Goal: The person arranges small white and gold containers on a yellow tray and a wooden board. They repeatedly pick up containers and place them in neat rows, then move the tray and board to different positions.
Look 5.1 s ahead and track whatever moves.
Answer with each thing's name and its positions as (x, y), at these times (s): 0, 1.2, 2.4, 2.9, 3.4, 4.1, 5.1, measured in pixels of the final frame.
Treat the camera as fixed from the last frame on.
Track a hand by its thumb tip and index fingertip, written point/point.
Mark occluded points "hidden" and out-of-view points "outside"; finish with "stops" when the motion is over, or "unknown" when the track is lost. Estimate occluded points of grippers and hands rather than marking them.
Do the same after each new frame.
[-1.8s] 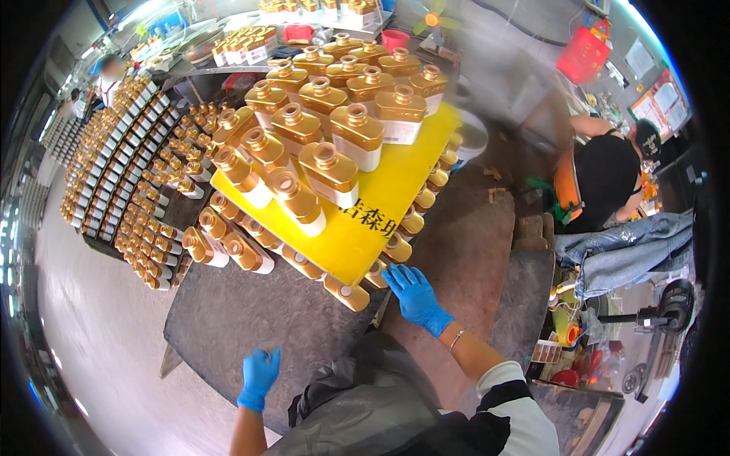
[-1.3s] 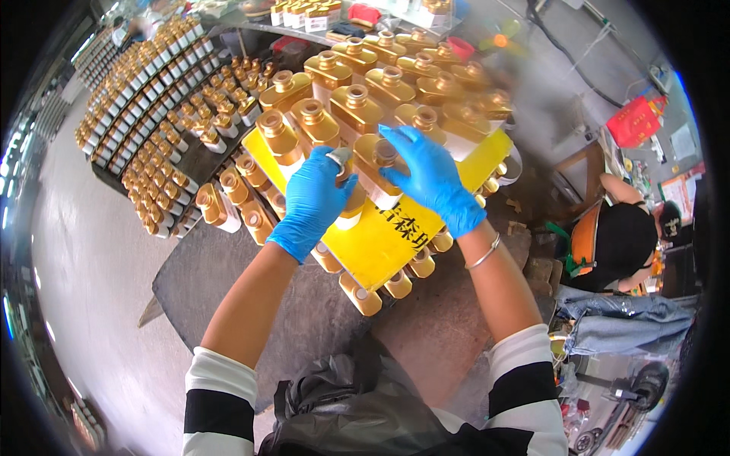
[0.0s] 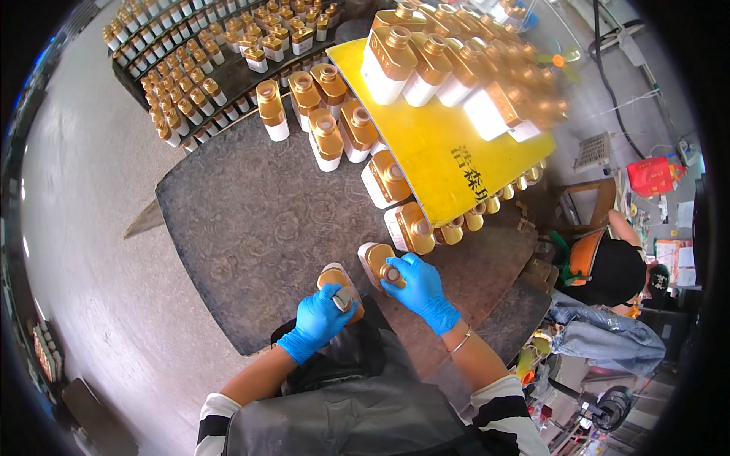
white and gold bottle: (340, 292) (357, 276) stops
white and gold bottle: (389, 65) (389, 65) (241, 312) (281, 326) (297, 307) stops
white and gold bottle: (496, 111) (496, 111) (397, 291) (316, 304) (326, 291) (328, 298) (328, 298)
white and gold bottle: (428, 71) (428, 71) (428, 71) (428, 71) (428, 71) (428, 71) (307, 155)
white and gold bottle: (462, 74) (462, 74) (462, 74) (462, 74) (462, 74) (462, 74) (465, 107)
small grey sanding pad: (343, 299) (387, 103) (233, 298) (280, 331) (301, 315) (331, 163) (289, 96)
left hand: (354, 306)/(339, 289) (398, 125)/(398, 96) (251, 312)/(240, 294) (294, 337)/(283, 324) (314, 321)/(301, 307) (343, 177)/(342, 146) (297, 129)/(288, 98)
right hand: (385, 283)/(390, 262) (515, 114)/(527, 90) (439, 302)/(439, 271) (320, 320)/(322, 303) (327, 308)/(332, 289) (468, 118)/(476, 98) (485, 93)/(486, 71)

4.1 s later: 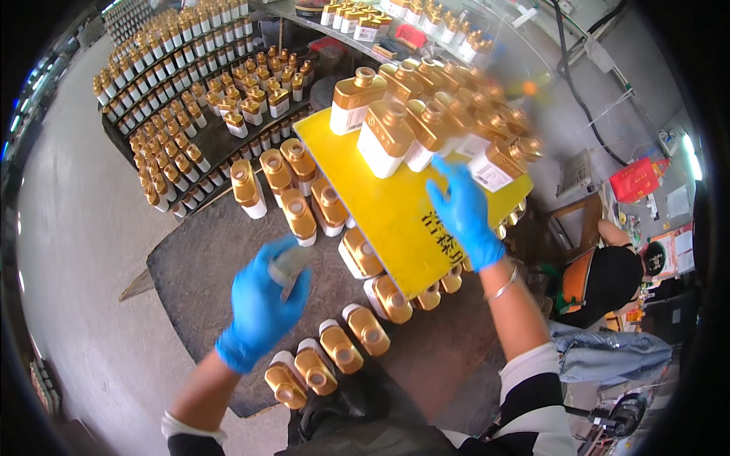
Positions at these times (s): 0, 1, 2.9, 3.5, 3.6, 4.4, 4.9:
white and gold bottle: (386, 139) (265, 266) (245, 405) stops
white and gold bottle: (425, 135) (421, 182) (266, 399) stops
white and gold bottle: (248, 188) (248, 188) (248, 188) (252, 185) (253, 187) (199, 319) (235, 397)
small grey sanding pad: (290, 262) (232, 223) (243, 415) outside outside outside outside
left hand: (304, 274)/(299, 245) (245, 253)/(231, 226) (258, 421)/(246, 408) outside/(235, 449) outside outside outside
right hand: (428, 187)/(435, 163) (438, 166)/(437, 141) (260, 409)/(256, 388) (243, 173)/(237, 148) (241, 176)/(235, 152) (179, 331)/(169, 310) (223, 421)/(210, 408)

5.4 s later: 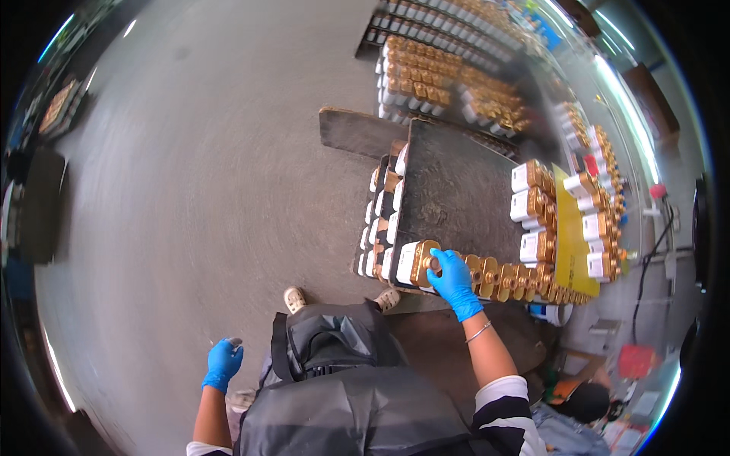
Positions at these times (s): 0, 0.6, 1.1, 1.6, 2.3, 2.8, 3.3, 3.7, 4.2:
small grey sanding pad: (234, 342) (241, 250) hidden hidden (297, 36) (332, 43) (368, 53) (397, 64) hidden
left hand: (241, 348)/(239, 343) (244, 260)/(248, 252) (186, 180)/(185, 181) (216, 121)/(215, 126) (296, 36)/(298, 39) (325, 51)/(323, 53) (389, 64)/(389, 64) (393, 58)/(393, 63) (437, 87)/(436, 91)
right hand: (430, 270)/(434, 251) (400, 263)/(412, 247) (314, 147)/(321, 138) (312, 119)/(316, 124) (293, 151)/(290, 161) (298, 128)/(291, 135) (277, 97)/(273, 103) (277, 97)/(275, 100) (319, 102)/(311, 119)

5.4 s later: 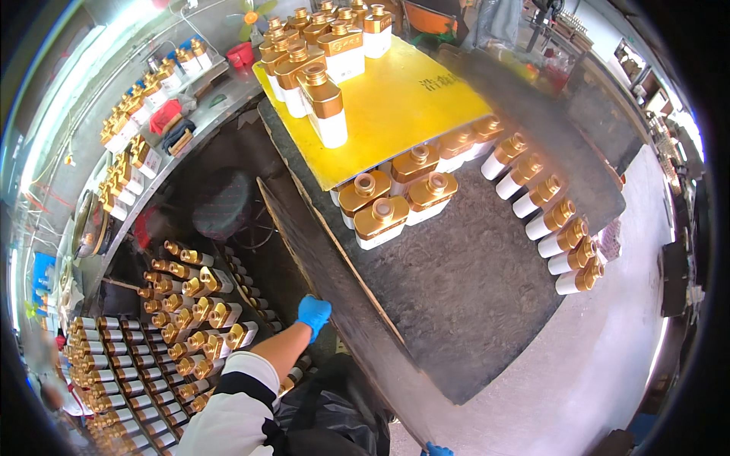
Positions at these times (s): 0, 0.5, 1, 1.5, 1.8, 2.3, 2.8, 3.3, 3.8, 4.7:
white and gold bottle: (324, 108) (324, 108) (324, 108) (324, 108) (324, 108) (318, 88) (381, 56) (541, 214) (500, 199) (487, 182)
white and gold bottle: (297, 82) (297, 82) (297, 82) (297, 82) (297, 82) (307, 78) (328, 47) (499, 102) (483, 163) (481, 165)
long dark wooden board: (336, 308) (317, 247) (316, 227) (316, 227) (316, 227) hidden hidden hidden hidden hidden
small grey sanding pad: hidden hidden hidden hidden (250, 164) (301, 59) (332, 18) (510, 69) (499, 148) (393, 61)
left hand: (324, 304)/(322, 303) (294, 215)/(295, 218) (286, 205)/(288, 213) (292, 280)/(294, 285) (259, 167)/(263, 161) (299, 74)/(312, 56) (322, 36)/(344, 22) (501, 89)/(521, 78) (488, 165)/(508, 149) (400, 75)/(404, 60)
right hand: (426, 447)/(429, 451) (390, 395)/(398, 385) (383, 400)/(394, 384) (418, 395)/(419, 387) (418, 285)/(420, 261) (313, 102)/(316, 85) (376, 46)/(385, 34) (545, 194)/(553, 188) (506, 191)/(516, 187) (489, 150)/(507, 136)

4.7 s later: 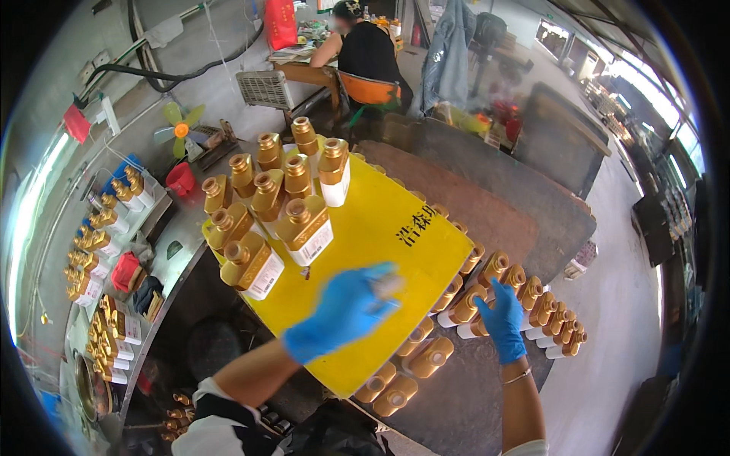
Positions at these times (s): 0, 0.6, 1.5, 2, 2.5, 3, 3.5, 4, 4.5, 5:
white and gold bottle: (477, 321) (493, 318) stops
white and gold bottle: (305, 230) (306, 235) (548, 383) (527, 353) (519, 346) (519, 347) (521, 345) stops
white and gold bottle: (253, 267) (260, 264) (477, 345) (501, 336) (496, 331) (505, 332) stops
white and gold bottle: (230, 228) (230, 228) (230, 228) (230, 228) (230, 228) (230, 228) (247, 238) (245, 235) (191, 272) (434, 452)
white and gold bottle: (269, 201) (269, 201) (269, 201) (269, 201) (269, 201) (269, 201) (269, 201) (278, 210) (274, 223) (505, 432)
small grey sanding pad: (386, 285) (246, 241) (497, 326) hidden hidden hidden hidden (232, 214) (174, 246) outside
left hand: (396, 304)/(398, 282) (245, 268)/(242, 247) (480, 363)/(513, 326) (510, 344)/(510, 331) (508, 334)/(507, 323) (514, 341)/(518, 328) (245, 219)/(237, 205) (236, 229)/(234, 216) (183, 275)/(184, 253) outside
right hand: (478, 301)/(494, 279) (300, 215)/(313, 212) (553, 377)/(564, 367) (530, 355)/(537, 346) (523, 345)/(531, 336) (526, 348)/(539, 329) (438, 296)/(440, 270) (267, 192)/(281, 183) (261, 228)/(268, 214) outside/(496, 445)

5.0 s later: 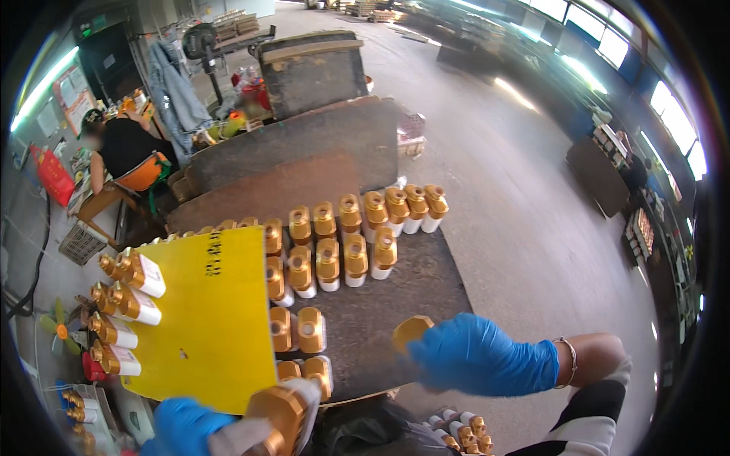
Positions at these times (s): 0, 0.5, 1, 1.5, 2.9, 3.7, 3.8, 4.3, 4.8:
white and gold bottle: (283, 420) (432, 270) (415, 249) (415, 247) hidden (415, 248) stops
white and gold bottle: (415, 339) (456, 266) (434, 247) (434, 246) hidden (440, 242) stops
white and gold bottle: (116, 359) (116, 359) (116, 359) (116, 359) (117, 361) (325, 385) (360, 339) (342, 312) (349, 309)
white and gold bottle: (136, 304) (136, 304) (136, 304) (136, 304) (140, 300) (439, 294) (479, 290) (475, 265) (454, 241)
small grey sanding pad: (240, 437) (426, 257) hidden hidden hidden (283, 375) (343, 331) (335, 302) (332, 299)
left hand: (267, 454)/(268, 431) (436, 272)/(428, 262) (420, 245)/(410, 238) (423, 244)/(412, 240) (107, 359)/(101, 355) (317, 390)/(306, 367) (356, 349)/(352, 330) (349, 312)/(336, 301) (351, 313)/(334, 289)
right hand: (434, 382)/(412, 357) (455, 269)/(463, 261) (429, 243)/(435, 236) (435, 241)/(438, 229) (127, 293)/(133, 284) (441, 303)/(442, 279) (482, 290)/(485, 277) (480, 263)/(483, 255) (456, 240)/(458, 230)

